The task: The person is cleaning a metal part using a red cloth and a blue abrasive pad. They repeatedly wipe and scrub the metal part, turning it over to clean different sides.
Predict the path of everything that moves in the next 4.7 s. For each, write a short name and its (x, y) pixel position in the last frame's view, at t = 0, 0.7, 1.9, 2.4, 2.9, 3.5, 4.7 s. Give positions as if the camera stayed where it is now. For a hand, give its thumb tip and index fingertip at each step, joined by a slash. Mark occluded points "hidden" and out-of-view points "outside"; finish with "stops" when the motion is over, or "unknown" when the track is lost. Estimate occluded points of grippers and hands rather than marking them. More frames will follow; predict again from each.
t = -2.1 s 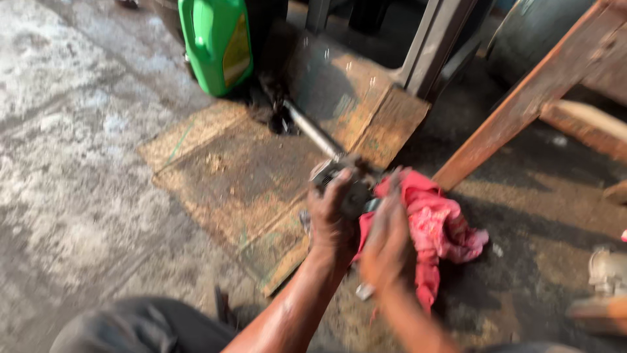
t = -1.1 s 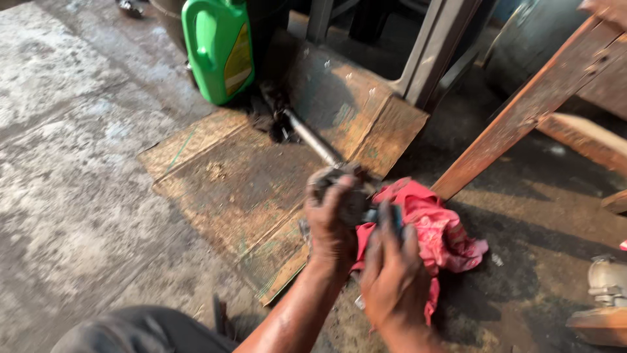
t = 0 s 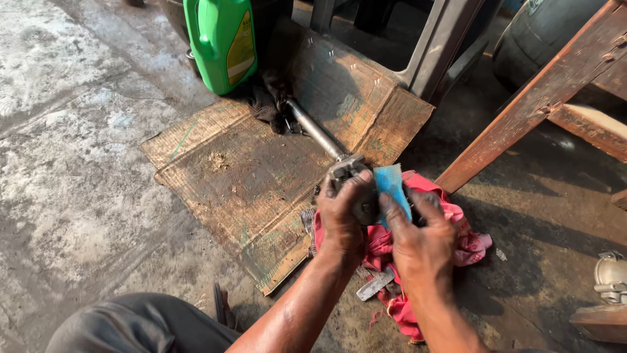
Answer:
gray metal part with lever: (356, 190) (348, 195) (350, 191) (349, 195) (350, 194) (360, 190) (336, 185)
blue abrasive pad: (391, 190) (380, 203) (398, 208) (400, 211) (458, 187) (403, 189) (382, 217)
left hand: (353, 175)/(349, 164) (356, 174)/(353, 164) (348, 176)/(341, 165) (353, 175)/(347, 164) (348, 179)/(343, 167) (354, 179)/(345, 170) (326, 168)/(317, 159)
right hand: (388, 208)/(386, 201) (384, 214)/(386, 215) (384, 207)/(379, 199) (384, 207)/(383, 196) (448, 190)/(432, 188) (402, 188)/(419, 162) (377, 217)/(388, 208)

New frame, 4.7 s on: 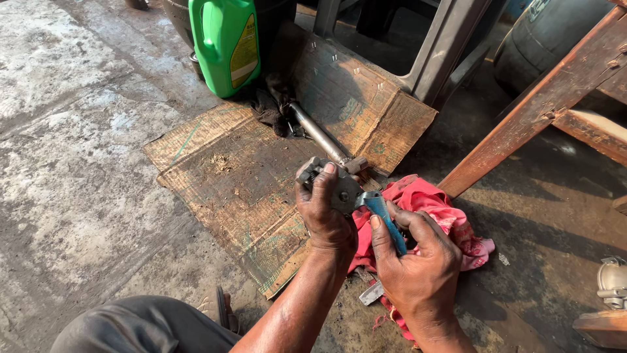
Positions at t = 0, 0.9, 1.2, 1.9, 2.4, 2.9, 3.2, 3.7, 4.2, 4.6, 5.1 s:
gray metal part with lever: (339, 187) (359, 195) (358, 195) (360, 196) (356, 200) (336, 185) (348, 193) stops
blue abrasive pad: (385, 221) (391, 192) (392, 193) (398, 195) (394, 193) (382, 204) (376, 206) (377, 221) (378, 222) (396, 218) (383, 194)
left hand: (329, 171)/(320, 162) (348, 179)/(343, 166) (344, 182)/(339, 169) (346, 185)/(344, 171) (345, 182)/(340, 167) (324, 168)/(318, 159) (348, 175)/(340, 163) (351, 178)/(343, 168) (354, 180)/(345, 166) (349, 176)/(338, 165) (340, 176)/(339, 165)
right hand: (380, 220)/(391, 211) (383, 217)/(394, 210) (381, 217)/(391, 211) (386, 222)/(393, 215) (386, 219)/(394, 224) (376, 225)/(386, 211) (379, 211)/(392, 202) (377, 222)/(389, 215) (376, 221)/(388, 210) (366, 234)/(379, 244) (379, 224)/(388, 215)

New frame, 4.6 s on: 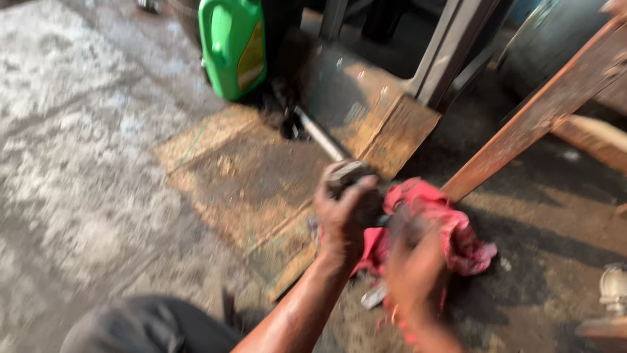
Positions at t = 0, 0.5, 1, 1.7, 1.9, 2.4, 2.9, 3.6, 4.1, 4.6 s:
gray metal part with lever: (358, 194) (354, 197) (362, 203) (331, 187) (337, 190) (364, 195) (360, 198) (356, 196) (331, 181) (358, 195)
blue abrasive pad: (402, 221) (389, 197) (401, 201) (418, 208) (424, 210) (417, 203) (411, 196) (407, 194) (390, 239) (408, 207)
left hand: (356, 178)/(345, 167) (347, 178)/(347, 167) (353, 184)/(354, 173) (317, 168)/(325, 164) (320, 167)/(334, 165) (348, 179)/(347, 171) (346, 180)/(345, 169) (343, 175)/(342, 166) (311, 167)/(325, 161) (348, 174)/(361, 166)
right hand: (371, 236)/(384, 247) (385, 226)/(394, 218) (394, 215)/(394, 217) (382, 238)/(395, 211) (410, 231)/(419, 203) (387, 214)/(398, 195) (395, 217)/(406, 201) (394, 212)/(407, 192) (379, 238)/(390, 219) (399, 212)/(411, 194)

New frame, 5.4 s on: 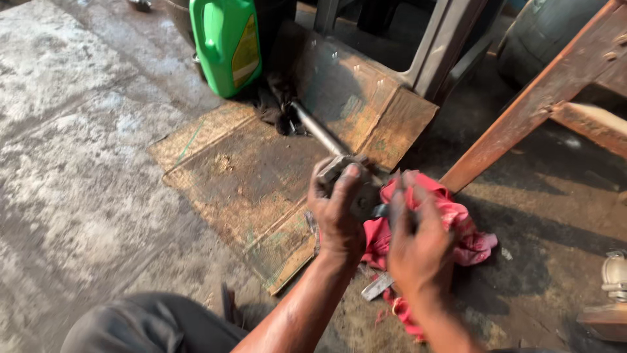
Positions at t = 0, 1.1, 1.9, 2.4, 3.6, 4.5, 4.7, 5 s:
gray metal part with lever: (355, 188) (331, 190) (332, 193) (345, 195) (408, 223) (372, 215) stops
blue abrasive pad: (402, 191) (358, 209) (399, 203) (373, 213) (424, 186) (398, 214) (382, 221) (396, 216)
left hand: (340, 177)/(335, 167) (316, 175)/(317, 168) (316, 172)/(323, 168) (330, 171)/(339, 165) (385, 195)/(419, 201) (356, 190)/(377, 187) (354, 186)/(373, 183) (355, 188)/(377, 186)
right hand: (387, 206)/(394, 186) (379, 218)/(386, 195) (398, 214)/(392, 194) (401, 222)/(391, 201) (430, 205)/(432, 183) (400, 226)/(387, 212) (394, 228)/(385, 214) (402, 222)/(394, 209)

